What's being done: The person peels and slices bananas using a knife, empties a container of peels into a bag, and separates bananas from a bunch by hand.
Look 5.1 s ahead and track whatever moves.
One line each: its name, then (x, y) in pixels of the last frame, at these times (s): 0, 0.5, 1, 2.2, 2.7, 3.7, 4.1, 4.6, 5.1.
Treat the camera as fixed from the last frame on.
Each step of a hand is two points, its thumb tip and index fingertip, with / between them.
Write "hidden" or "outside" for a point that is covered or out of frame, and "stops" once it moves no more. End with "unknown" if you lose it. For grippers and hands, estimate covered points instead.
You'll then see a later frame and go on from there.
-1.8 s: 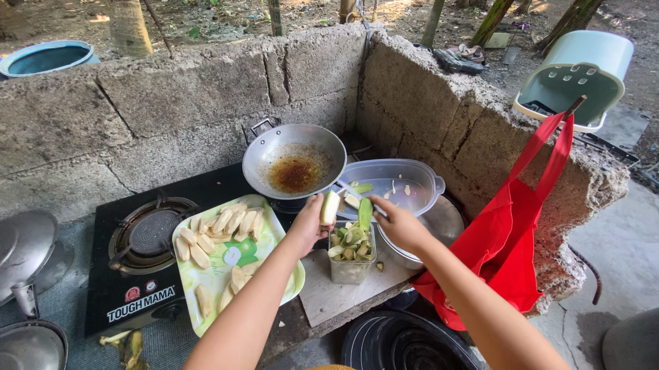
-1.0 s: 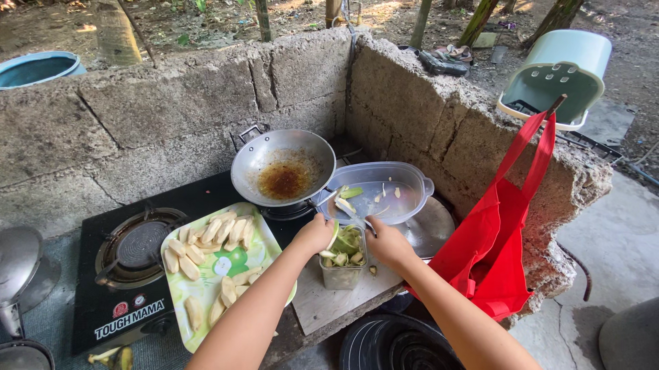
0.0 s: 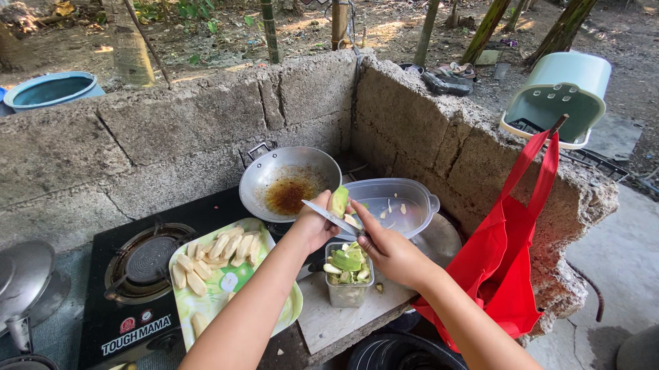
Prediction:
black-handled kitchen knife: (335, 219) (342, 209) (339, 191) (358, 224) (335, 218) (348, 183) (350, 237) (355, 237) (359, 236)
partly peeled banana: (338, 202) (349, 196) (350, 198) (335, 243) (340, 206) (353, 217) (326, 240) (340, 238) (335, 236)
left hand: (329, 190)/(346, 200) (340, 186)/(349, 195) (338, 186)/(350, 190) (329, 226)/(338, 238) (330, 190)/(340, 203) (347, 202)/(356, 213) (325, 222)/(329, 236) (336, 222)/(341, 237) (344, 234)/(343, 237)
right hand: (357, 239)/(353, 199) (363, 229)/(363, 190) (359, 216)/(360, 179) (370, 239)/(365, 223) (355, 235)/(354, 202) (363, 205)/(357, 181) (368, 252)/(353, 233) (384, 239)/(363, 215) (384, 251)/(360, 221)

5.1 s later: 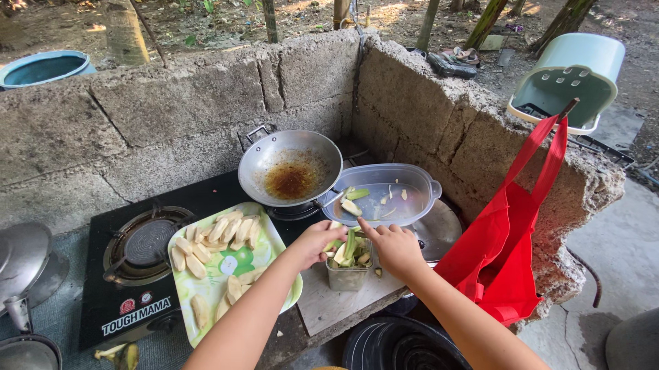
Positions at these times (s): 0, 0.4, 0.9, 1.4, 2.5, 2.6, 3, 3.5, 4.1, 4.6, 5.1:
black-handled kitchen knife: (359, 231) (379, 206) (329, 201) (331, 199) (339, 192) (340, 193) (338, 178) (351, 186) (354, 198) (353, 220) (345, 205)
partly peeled banana: (335, 231) (340, 225) (340, 185) (341, 183) (351, 186) (352, 187) (348, 189) (336, 207) (343, 241) (343, 248) (340, 199)
left hand: (344, 229)/(343, 232) (344, 210)/(348, 222) (333, 168)/(348, 175) (333, 167)/(346, 171) (340, 168)/(353, 183) (342, 169)/(355, 182) (340, 172)/(354, 184) (335, 192)/(350, 203) (345, 230)/(344, 234) (347, 227)/(347, 246) (337, 183)/(343, 201)
right hand: (385, 246)/(360, 217) (388, 217)/(386, 195) (352, 223)/(351, 177) (353, 217)/(349, 175) (363, 211)/(372, 164) (364, 213)/(366, 164) (362, 205)/(357, 166) (364, 205)/(358, 181) (372, 213)/(371, 197) (369, 236)/(361, 225) (362, 224)/(357, 189)

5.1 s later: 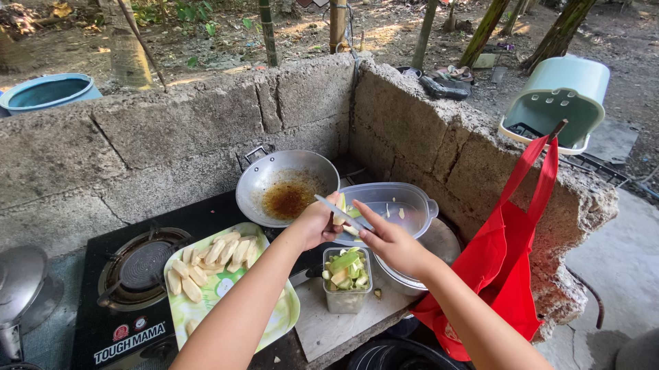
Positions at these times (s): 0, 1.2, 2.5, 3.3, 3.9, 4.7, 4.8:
black-handled kitchen knife: (343, 215) (348, 204) (367, 188) (333, 213) (326, 208) (350, 209) (364, 233)
partly peeled banana: (339, 209) (339, 222) (324, 208) (336, 197) (329, 202) (330, 213) (325, 214)
left hand: (336, 193)/(342, 211) (336, 206)/(349, 215) (320, 193)/(330, 201) (329, 187)/(329, 183) (321, 188)/(325, 185) (325, 201)/(336, 206) (317, 198)/(335, 207)
right hand: (359, 234)/(354, 199) (369, 226)/(360, 200) (379, 211)/(372, 197) (358, 233)/(347, 191) (346, 225)/(335, 184) (368, 233)/(353, 207) (372, 241)/(355, 218)

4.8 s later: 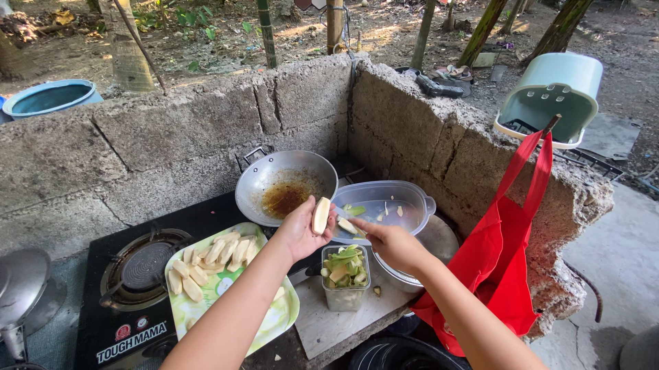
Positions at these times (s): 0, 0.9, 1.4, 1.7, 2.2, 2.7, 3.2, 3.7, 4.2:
black-handled kitchen knife: (360, 233) (278, 202) (251, 214) (306, 190) (370, 210) (339, 195) (243, 246) (240, 296) (240, 296)
partly peeled banana: (321, 215) (220, 223) (181, 256) (181, 262) (182, 273) stops
small clear square plastic container: (345, 281) (345, 281) (345, 281) (345, 281) (345, 281) (345, 281) (345, 281) (345, 281) (340, 266)
left hand: (313, 199)/(331, 207) (235, 219)/(239, 209) (211, 268)/(188, 256) (208, 257)/(192, 249) (336, 281)/(335, 227) (351, 295)/(362, 239) (268, 287)/(268, 269) (267, 262)/(266, 260) (325, 254)/(323, 248)
right hand: (369, 240)/(352, 219) (302, 208)/(283, 181) (293, 228)/(282, 204) (334, 213)/(328, 204) (388, 234)/(392, 223) (368, 216)/(363, 202) (276, 257)/(269, 248) (283, 241)/(287, 238) (364, 260)/(364, 266)

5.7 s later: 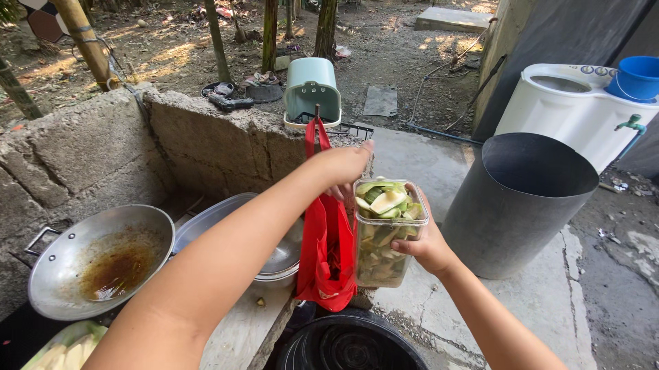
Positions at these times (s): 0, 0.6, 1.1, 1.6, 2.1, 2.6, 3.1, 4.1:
small clear square plastic container: (387, 232) (360, 221) (376, 206) (351, 212) (353, 219) (371, 214) (222, 269) (194, 315)
red tote bag: (327, 250) (323, 255) (332, 257) (323, 260) (325, 261) (331, 259) (334, 237) (334, 237)
left hand: (369, 148)/(358, 175) (296, 240)/(295, 251) (301, 242)/(301, 253) (291, 247)/(290, 255) (291, 250)/(291, 256) (299, 249)/(295, 253) (186, 215)/(181, 227) (190, 347)/(186, 288)
right hand: (394, 247)/(404, 184) (364, 238)/(362, 174) (363, 248)/(320, 217) (332, 247)/(316, 226) (338, 255)/(303, 218) (368, 221)/(347, 174) (251, 277)/(230, 222) (231, 243)/(223, 228)

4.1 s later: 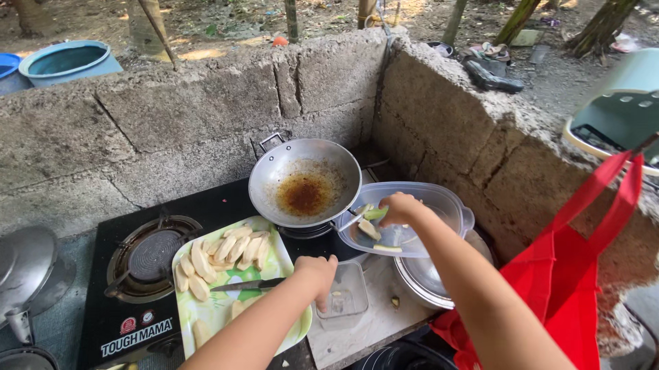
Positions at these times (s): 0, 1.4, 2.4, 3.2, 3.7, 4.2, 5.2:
left hand: (321, 315)/(331, 254) (97, 360)/(81, 359) outside outside outside outside outside
right hand: (382, 231)/(378, 211) (222, 305)/(227, 290) outside outside outside outside outside

